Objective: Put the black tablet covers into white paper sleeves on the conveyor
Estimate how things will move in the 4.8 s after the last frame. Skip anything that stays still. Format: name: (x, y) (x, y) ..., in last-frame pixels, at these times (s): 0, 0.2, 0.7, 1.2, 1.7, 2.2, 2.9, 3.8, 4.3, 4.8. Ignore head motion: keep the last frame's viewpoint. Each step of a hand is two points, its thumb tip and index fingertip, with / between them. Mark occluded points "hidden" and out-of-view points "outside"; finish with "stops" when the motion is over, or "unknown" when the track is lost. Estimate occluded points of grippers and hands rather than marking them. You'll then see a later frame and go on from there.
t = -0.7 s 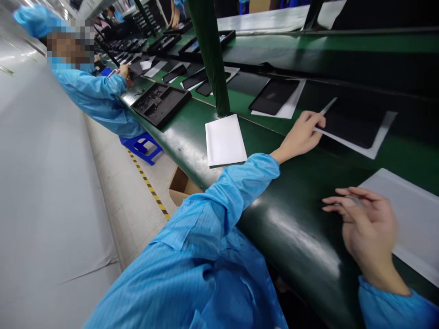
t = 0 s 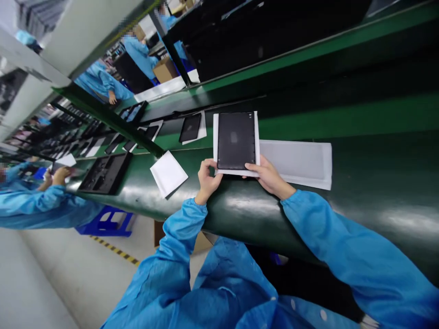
black tablet cover: (236, 140) (243, 139) (242, 156) (239, 174) (261, 152) (259, 156) (261, 157) (260, 160) (257, 162) (252, 176)
white paper sleeve: (238, 171) (260, 129) (249, 128) (234, 142) (212, 176) (214, 185) (208, 186) (204, 184) (202, 182) (201, 180)
left hand: (221, 168)/(215, 169) (219, 169)/(217, 174) (235, 179)/(227, 166) (233, 179)/(223, 168) (224, 199)/(222, 189) (225, 201)/(226, 197) (220, 177)/(220, 179) (216, 175)/(215, 177) (212, 172)/(211, 174) (218, 176)/(218, 180)
right hand: (242, 166)/(245, 157) (257, 154)/(257, 149) (262, 151)/(259, 153) (246, 175)/(246, 167) (278, 145)/(275, 147) (274, 145)/(270, 146) (276, 146)/(274, 149) (272, 149)/(271, 150) (269, 155)/(272, 153) (256, 166)/(260, 165)

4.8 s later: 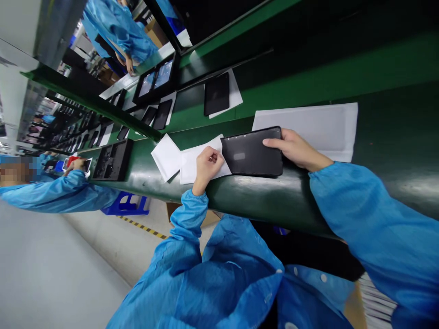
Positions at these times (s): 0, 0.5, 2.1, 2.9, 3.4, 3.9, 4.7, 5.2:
white paper sleeve: (199, 161) (217, 158) (331, 121) stops
black tablet cover: (217, 94) (217, 94) (229, 94) (254, 111) (248, 120) (263, 123) (262, 127) (262, 143)
white paper sleeve: (235, 94) (235, 94) (258, 88) (215, 153) (217, 152) (216, 152) (206, 165) (200, 171)
left hand: (218, 156)/(217, 160) (237, 158)/(234, 164) (228, 108)/(235, 106) (185, 163)/(191, 161) (215, 181)/(213, 171) (221, 175)/(225, 174) (222, 172)/(224, 173) (218, 161)/(216, 160)
right hand: (257, 141)/(262, 140) (247, 163)/(247, 160) (263, 130)/(269, 126) (280, 129)/(281, 122) (284, 117)/(276, 131) (277, 139)/(268, 131) (267, 149)/(267, 132) (278, 140)/(277, 132)

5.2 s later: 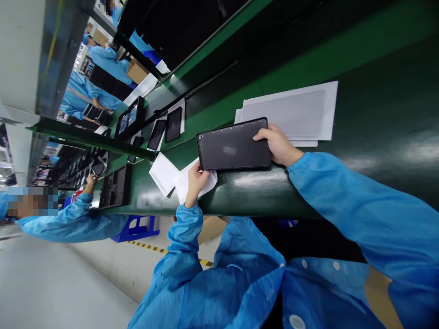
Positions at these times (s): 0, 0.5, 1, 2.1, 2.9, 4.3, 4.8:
black tablet cover: (233, 145) (236, 142) (234, 153) (231, 160) (233, 154) hidden hidden
white paper sleeve: (193, 181) (194, 175) (196, 154) (194, 161) (219, 161) (285, 112) (280, 116)
black tablet cover: (174, 124) (174, 124) (174, 124) (174, 124) (174, 124) (174, 124) (204, 110)
white paper sleeve: (182, 112) (182, 112) (182, 112) (182, 112) (182, 112) (182, 112) (214, 99)
left hand: (208, 168)/(207, 168) (203, 159)/(200, 164) (212, 157)/(211, 162) (212, 160)/(211, 162) (223, 155)/(221, 162) (192, 133)/(192, 130) (199, 125)/(201, 127)
right hand: (252, 139)/(251, 132) (253, 136)/(253, 130) (240, 149)/(242, 142) (231, 162)/(236, 158) (232, 158)/(237, 157) (309, 98)/(310, 89) (232, 152)/(229, 149)

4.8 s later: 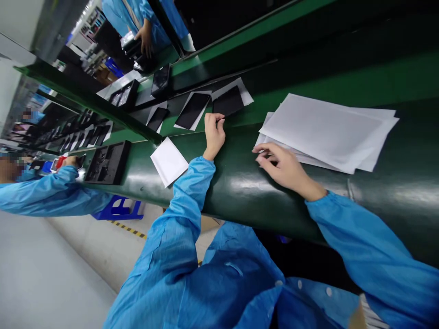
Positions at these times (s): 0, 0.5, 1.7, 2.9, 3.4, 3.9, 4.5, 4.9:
black tablet cover: (228, 101) (287, 115) (266, 127) (270, 140) (271, 142) (285, 127) (283, 138) (288, 141)
white paper sleeve: (243, 92) (317, 122) (286, 115) (222, 166) (206, 165) (221, 155) (211, 163) (208, 163)
left hand: (223, 117)/(223, 119) (256, 164)/(257, 162) (224, 147)/(219, 143) (220, 170)/(222, 169) (233, 172)/(234, 172) (230, 170)/(233, 173) (224, 158)/(223, 159) (221, 151)/(218, 156)
right hand: (260, 157)/(256, 152) (264, 155)/(264, 154) (270, 158)/(270, 150) (276, 155)/(271, 146) (277, 154)/(274, 148) (290, 143)/(292, 141) (291, 139)/(293, 140) (287, 141)/(291, 140)

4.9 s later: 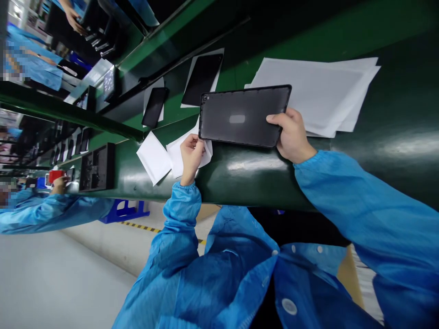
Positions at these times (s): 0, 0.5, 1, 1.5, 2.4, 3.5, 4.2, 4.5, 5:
black tablet cover: (244, 116) (238, 129) (235, 134) (238, 147) hidden hidden hidden hidden hidden
white paper sleeve: (185, 154) (185, 149) (184, 135) (210, 140) (232, 141) (326, 96) stops
black tablet cover: (202, 78) (202, 78) (202, 78) (202, 78) (202, 78) (221, 71) (172, 139) (181, 145) (213, 129)
white paper sleeve: (216, 78) (216, 78) (216, 78) (216, 78) (216, 78) (239, 75) (156, 144) (153, 151) (181, 152)
left hand: (202, 139)/(200, 144) (203, 139)/(199, 145) (203, 143)/(201, 146) (226, 149)/(225, 155) (200, 113)/(203, 116) (213, 87)/(213, 88) (205, 155)/(209, 157) (209, 163)/(215, 164) (188, 174)/(191, 177)
right hand: (263, 115)/(268, 114) (254, 127)/(256, 121) (247, 133)/(250, 127) (235, 160)/(235, 151) (255, 125)/(249, 130) (317, 113)/(325, 115) (216, 138)/(231, 131) (216, 140)/(226, 137) (243, 122)/(244, 124)

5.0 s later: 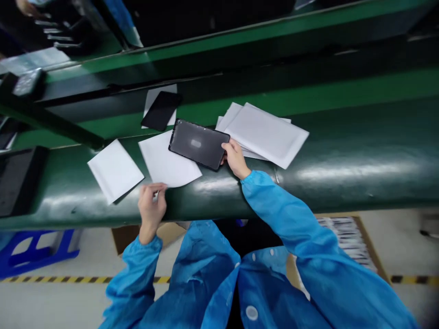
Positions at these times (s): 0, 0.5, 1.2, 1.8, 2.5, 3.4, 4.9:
black tablet cover: (199, 144) (208, 142) (219, 147) (218, 155) (217, 159) hidden hidden
white paper sleeve: (167, 162) (161, 174) (159, 178) (155, 182) (164, 185) (203, 177) (277, 135)
black tablet cover: (161, 111) (161, 111) (161, 111) (161, 111) (161, 111) (161, 111) (191, 104)
white paper sleeve: (156, 92) (156, 92) (156, 92) (156, 92) (156, 92) (156, 92) (188, 94)
left hand: (162, 188)/(165, 191) (175, 190)/(176, 190) (173, 189)/(173, 190) (176, 179)/(174, 176) (182, 175)/(179, 171) (222, 175)/(219, 174) (182, 115)/(182, 115)
right hand: (218, 143)/(218, 145) (238, 130)/(226, 134) (260, 125)/(234, 133) (245, 137)/(236, 144) (239, 141)/(238, 154) (217, 175)/(216, 168) (308, 140)/(311, 141)

